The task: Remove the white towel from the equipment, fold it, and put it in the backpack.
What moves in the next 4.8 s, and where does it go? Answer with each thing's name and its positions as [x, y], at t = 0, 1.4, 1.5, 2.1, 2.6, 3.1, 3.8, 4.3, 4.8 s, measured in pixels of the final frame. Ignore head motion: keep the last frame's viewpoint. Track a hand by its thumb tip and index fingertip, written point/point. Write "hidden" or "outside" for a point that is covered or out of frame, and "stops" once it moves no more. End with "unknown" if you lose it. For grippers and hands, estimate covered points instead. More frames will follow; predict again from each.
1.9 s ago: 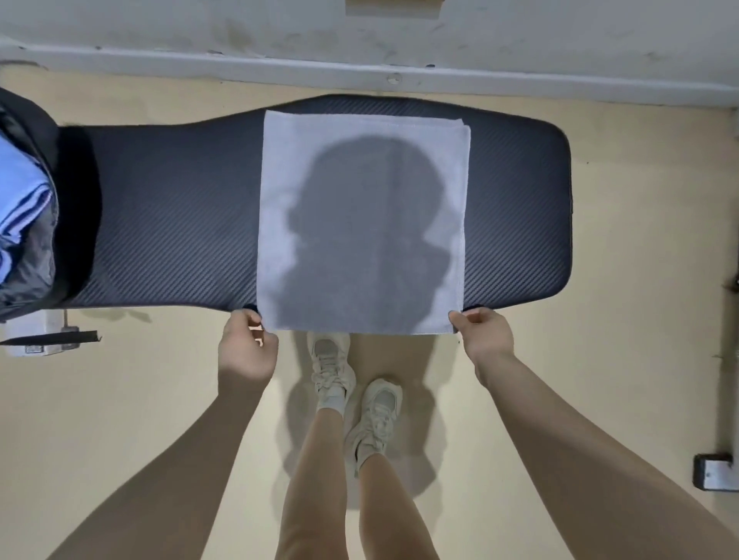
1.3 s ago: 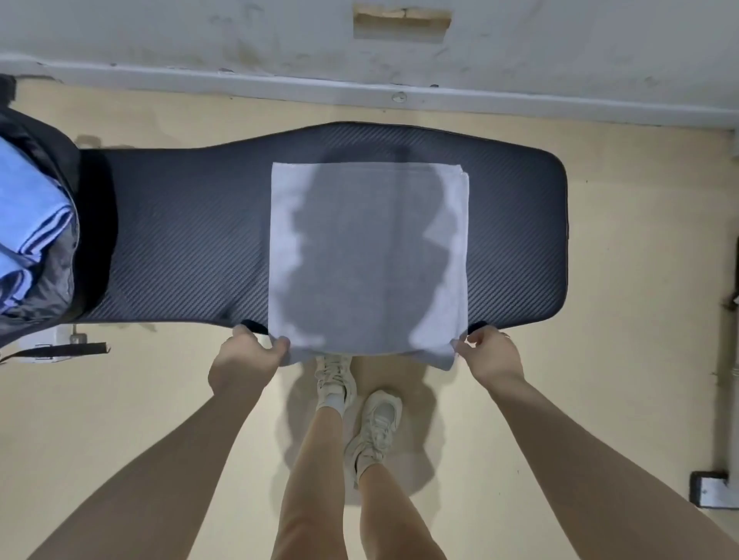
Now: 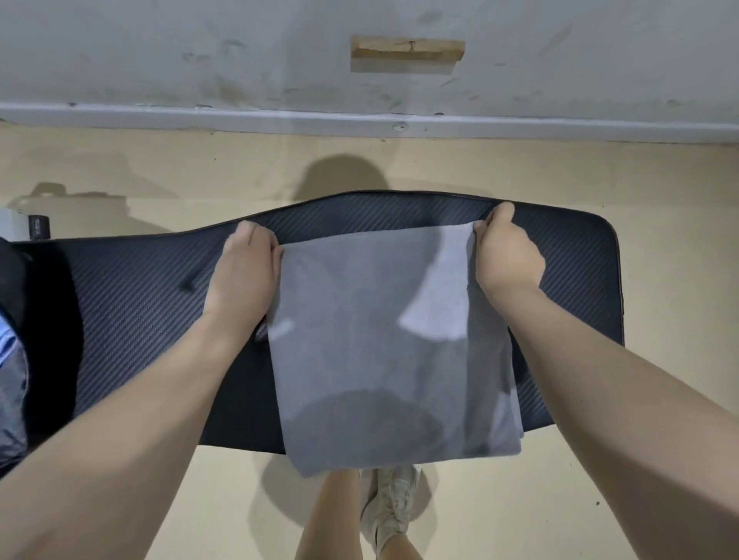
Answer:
white towel: [390, 349] [392, 348] [394, 351] [413, 408] [389, 333] [375, 316] [385, 314] [380, 310] [339, 311]
left hand: [272, 244]/[270, 246] [307, 459]/[315, 466] [312, 460]/[319, 465] [288, 480]/[287, 481] [264, 302]/[271, 333] [296, 287]/[286, 246] [377, 353]/[337, 284] [427, 320]/[433, 278] [353, 295]/[376, 295]
right hand: [485, 219]/[498, 222] [509, 426]/[520, 417] [513, 428]/[513, 428] [573, 417]/[566, 435] [503, 272]/[504, 286] [445, 270]/[455, 240] [493, 293]/[506, 247] [475, 316]/[479, 304] [387, 372]/[366, 296]

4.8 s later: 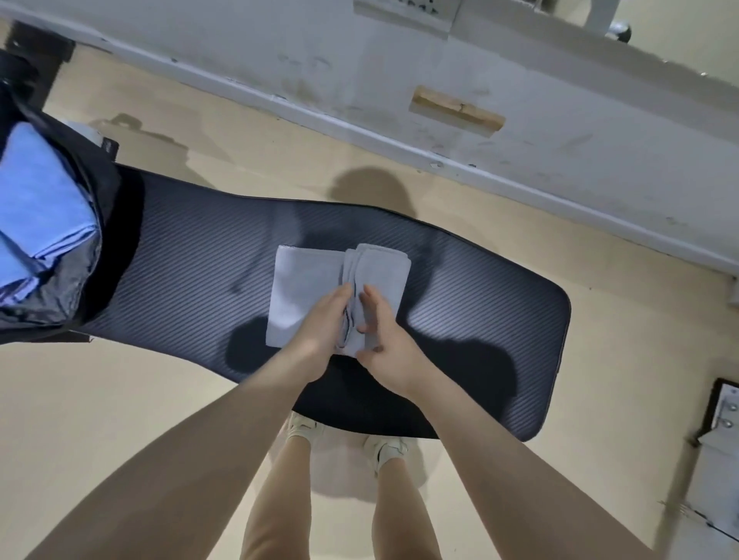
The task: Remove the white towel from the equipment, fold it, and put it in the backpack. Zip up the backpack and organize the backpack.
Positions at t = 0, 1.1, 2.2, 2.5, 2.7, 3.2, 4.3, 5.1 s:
white towel: [337, 291] [372, 287] [384, 296] [373, 302] [316, 343] [72, 314] [9, 203] [78, 219]
black Adidas backpack: [48, 214] [48, 214] [48, 214] [48, 214] [48, 214] [48, 214] outside outside
left hand: [351, 283]/[368, 289] [340, 330]/[331, 328] [382, 354]/[373, 317] [345, 329]/[340, 297] [289, 352]/[277, 316] outside outside outside
right hand: [357, 346]/[360, 286] [347, 342]/[357, 295] [399, 342]/[372, 287] [370, 341]/[369, 305] [301, 357]/[320, 350] outside outside [52, 158]/[56, 133]

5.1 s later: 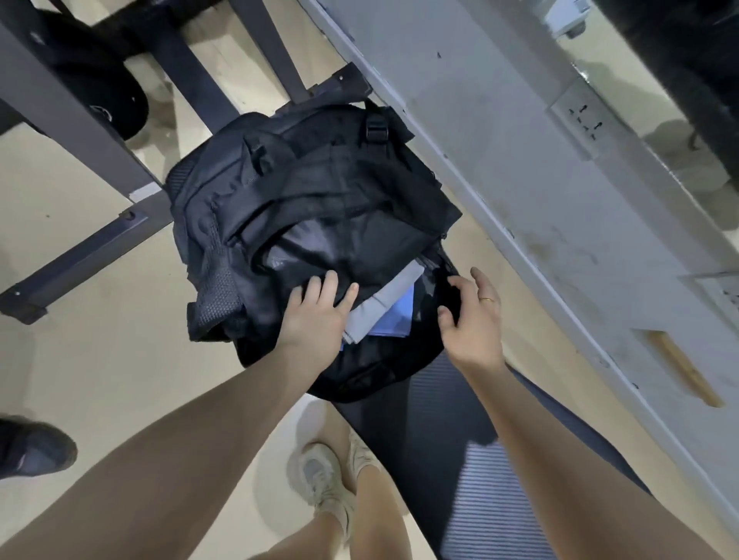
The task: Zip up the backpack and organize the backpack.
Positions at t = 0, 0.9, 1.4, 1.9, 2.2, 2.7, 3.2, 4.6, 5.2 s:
black Adidas backpack: [318, 242] [328, 256] [338, 266] [443, 488] [395, 454] [331, 422] [329, 399] [341, 384] [378, 422]
left hand: [339, 322]/[354, 276] [355, 172]/[346, 139] [411, 190]/[404, 216] unknown
right hand: [446, 305]/[449, 279] [435, 301]/[449, 292] [479, 305]/[472, 308] unknown

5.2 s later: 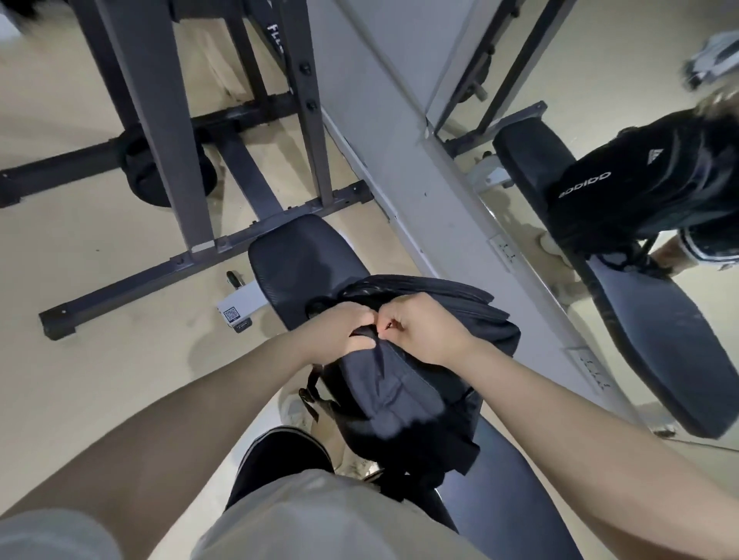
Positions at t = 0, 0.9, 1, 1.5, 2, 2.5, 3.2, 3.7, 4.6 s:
black Adidas backpack: [413, 379] [408, 347] [407, 349] [367, 345] [363, 348] [357, 357] [345, 381] [328, 382] [318, 303]
left hand: [374, 338]/[372, 336] [435, 331]/[423, 315] [436, 328]/[424, 321] [407, 335]/[391, 319] [410, 336]/[396, 321] [395, 342]/[378, 331] [381, 378]/[368, 370] [320, 306]/[298, 284] [278, 297]/[253, 266]
right hand: [388, 328]/[384, 337] [452, 324]/[445, 324] [450, 324]/[447, 320] [427, 330]/[434, 330] [445, 342]/[450, 342] [450, 347]/[446, 349] [402, 297]/[402, 313] [387, 321]/[414, 320] [364, 282]/[372, 261]

